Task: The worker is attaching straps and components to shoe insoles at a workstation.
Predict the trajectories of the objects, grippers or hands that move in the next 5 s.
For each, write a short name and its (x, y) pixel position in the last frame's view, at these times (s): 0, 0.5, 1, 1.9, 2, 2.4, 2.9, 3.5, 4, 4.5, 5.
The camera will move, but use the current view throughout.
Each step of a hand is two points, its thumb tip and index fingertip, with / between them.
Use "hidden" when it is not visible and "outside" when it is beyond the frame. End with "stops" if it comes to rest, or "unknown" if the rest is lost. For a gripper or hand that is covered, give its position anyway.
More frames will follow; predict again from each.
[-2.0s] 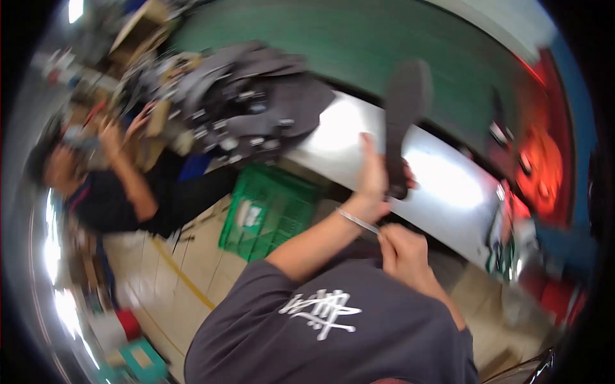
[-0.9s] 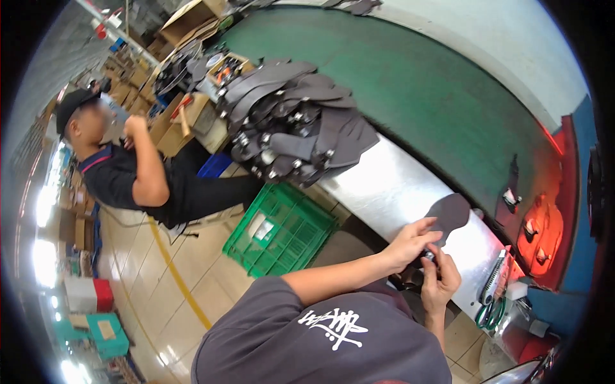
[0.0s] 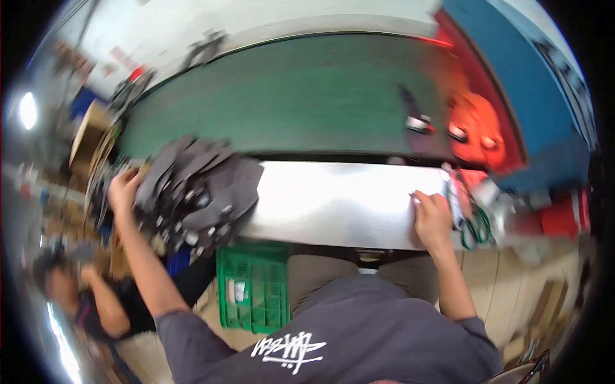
wooden-handled awl: (417, 200) (421, 197) (429, 207) stops
black shoe sole: (415, 120) (415, 120) (419, 113) (396, 221) (396, 221) (396, 221) (385, 226) (385, 228) (391, 233) (386, 244) (384, 243)
black shoe heel: (419, 124) (419, 124) (400, 108) (350, 219) (355, 220) (362, 223) (355, 220) (353, 219) (348, 241) stops
left hand: (142, 176)/(136, 171) (407, 133)/(383, 112) (409, 113)/(396, 100) (348, 228)/(346, 213) (355, 227)/(351, 215) (365, 231)/(361, 219) (342, 222)/(347, 203) (341, 228)/(341, 207) (338, 244)/(342, 223) stops
right hand: (421, 206)/(419, 194) (422, 210)/(421, 195) (444, 201)/(450, 188) (386, 217)/(387, 198) (371, 232)/(372, 211) (374, 228)/(380, 215) (386, 207)/(404, 184) (377, 208)/(391, 197) (380, 261)/(394, 241) (377, 265)/(379, 234) (377, 264)/(378, 237)

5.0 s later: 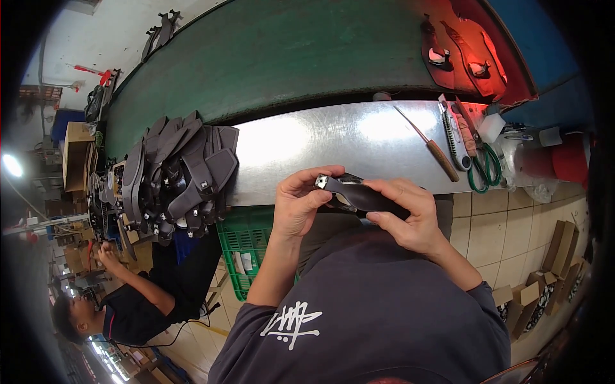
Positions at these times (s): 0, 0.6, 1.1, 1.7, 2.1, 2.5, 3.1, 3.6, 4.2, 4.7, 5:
black shoe sole: (368, 197) (374, 200) (378, 199) (379, 193) (375, 189) (378, 199) (378, 197) (375, 197) (373, 201) (374, 204) (381, 191)
black shoe heel: (335, 190) (340, 193) (343, 196) (349, 195) (350, 191) (349, 192) (348, 191) (346, 192) (344, 201) (345, 205) (325, 194)
left hand: (327, 196)/(328, 170) (331, 204)/(331, 178) (328, 211)/(332, 184) (334, 197)/(347, 172) (335, 197)/(347, 171) (341, 198)/(346, 173) (339, 195)/(348, 172) (333, 181)/(346, 169) (345, 190)/(356, 184) (349, 193)/(355, 189) (329, 181)/(337, 176)
right hand: (374, 216)/(370, 185) (377, 213)/(368, 185) (371, 216)/(365, 189) (374, 201)/(368, 179) (369, 204)/(366, 198) (368, 219)/(365, 205) (365, 215)/(365, 206) (371, 201)/(375, 185) (368, 202)/(377, 196) (371, 197)/(373, 192) (374, 176)/(374, 165)

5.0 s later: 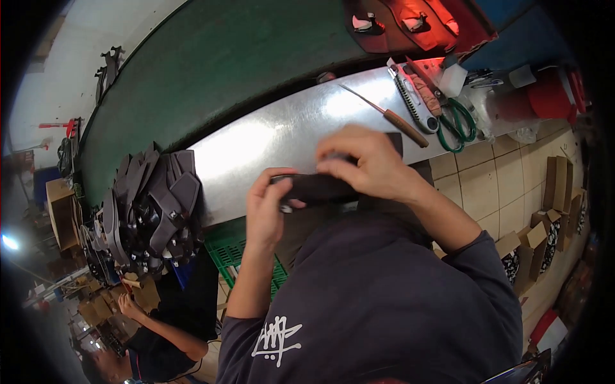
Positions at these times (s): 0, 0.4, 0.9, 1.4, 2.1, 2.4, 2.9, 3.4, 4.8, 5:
wooden-handled awl: (386, 114) (381, 122) (321, 193) (325, 170) (325, 186) (313, 198) (312, 191) (310, 203) (378, 108) (375, 108)
black shoe sole: (327, 186) (290, 133) (311, 127) (316, 125) (327, 133) (337, 140) (225, 144) (242, 139) hidden hidden
black shoe heel: (286, 195) (269, 187) (290, 183) (296, 188) (280, 191) (279, 193) (297, 190) (295, 185) hidden hidden
left hand: (286, 181)/(294, 173) (255, 180)/(264, 163) (282, 164)/(296, 160) (285, 159)/(293, 164) (233, 178)/(281, 177) (225, 186)/(281, 178) (252, 162)/(280, 168) (243, 161)/(284, 165) (265, 73)/(254, 63) (363, 37)/(319, 19)
right hand: (329, 165)/(326, 154) (377, 121)/(373, 105) (332, 198)/(314, 166) (337, 181)/(322, 162) (330, 189)/(318, 188) (325, 204)/(320, 198) (325, 192)/(324, 190) (320, 213)/(322, 211) (386, 120)/(377, 107) (387, 122)/(378, 102)

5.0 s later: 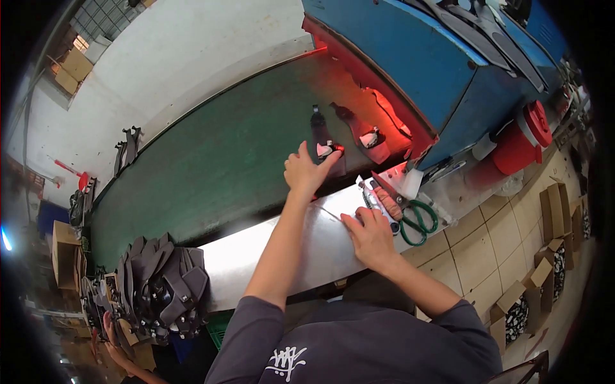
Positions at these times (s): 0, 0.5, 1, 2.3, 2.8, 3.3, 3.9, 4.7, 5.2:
black shoe sole: (325, 139) (318, 147) (335, 259) (322, 296) (314, 284) (290, 301) stops
black shoe heel: (329, 150) (297, 153) (280, 268) (267, 284) (257, 288) (267, 301) (268, 302) (272, 301) (276, 303)
left hand: (336, 158)/(302, 143) (311, 150)/(297, 145) (285, 274)/(281, 260) (274, 280)/(269, 269) (263, 287)/(259, 272) (270, 304)/(265, 289) (273, 307)/(267, 291) (278, 306)/(273, 289) (276, 312)/(274, 294)
right hand: (355, 233)/(346, 218) (363, 222)/(364, 212) (333, 253)/(338, 232) (322, 279)/(315, 263) (316, 292)/(310, 262) (306, 308)/(294, 290) (306, 307)/(294, 292) (309, 302)/(293, 291) (304, 307)/(292, 294)

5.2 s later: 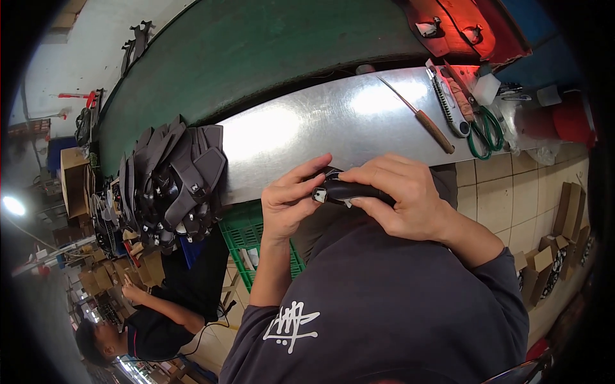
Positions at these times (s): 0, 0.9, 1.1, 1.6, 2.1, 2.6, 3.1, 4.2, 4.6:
wooden-handled awl: (418, 113) (418, 113) (418, 113) (418, 113) (418, 113) (418, 113) (418, 113) (418, 113) (402, 112)
black shoe sole: (354, 190) (362, 181) (358, 177) (362, 187) (362, 182) (359, 187) (355, 194) (351, 177) (327, 129)
black shoe heel: (329, 187) (338, 182) (337, 180) (337, 181) (336, 177) (335, 182) (338, 191) (299, 196) (294, 182)
left hand: (318, 204)/(321, 176) (323, 188)/(332, 159) (322, 186)/(332, 158) (332, 186)/(337, 161) (330, 181)/(336, 159) (325, 174)/(338, 161) (337, 180)/(347, 174) (298, 183)/(305, 173) (285, 163)/(298, 157)
right hand: (363, 198)/(352, 177) (363, 188)/(355, 177) (359, 188)/(353, 183) (361, 207)/(356, 191) (361, 198)/(360, 187) (366, 183)/(367, 171) (362, 188)/(370, 183) (375, 156)/(370, 137) (409, 126)/(404, 105)

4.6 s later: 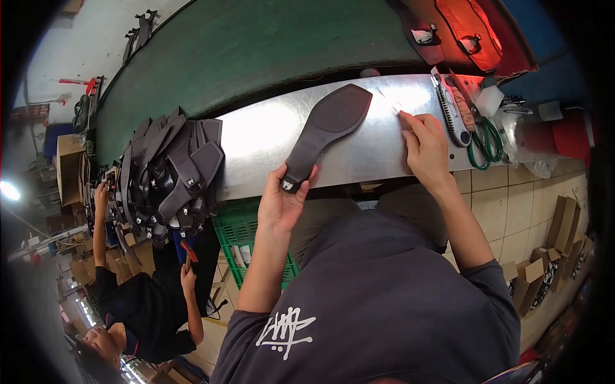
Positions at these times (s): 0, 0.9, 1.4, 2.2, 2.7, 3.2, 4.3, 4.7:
wooden-handled awl: (404, 119) (356, 173) (346, 191) (332, 224) (343, 188) (325, 227) (408, 114) (408, 111)
black shoe sole: (327, 132) (354, 133) (368, 142) (365, 144) (304, 124) (307, 120) hidden hidden
black shoe heel: (290, 182) (319, 188) (314, 183) (299, 182) (325, 185) (325, 175) hidden hidden
left hand: (282, 163)/(296, 157) (315, 157)/(325, 161) (272, 160)/(314, 168) (248, 163)/(300, 168) (283, 146)/(312, 154) (281, 138)/(318, 147) (206, 120)/(201, 111) (424, 42)/(384, 19)
right hand: (409, 133)/(406, 112) (364, 184)/(349, 167) (351, 199)/(339, 172) (348, 221)/(342, 215) (353, 196)/(353, 193) (339, 230)/(336, 228) (414, 125)/(412, 104) (412, 135)/(410, 112)

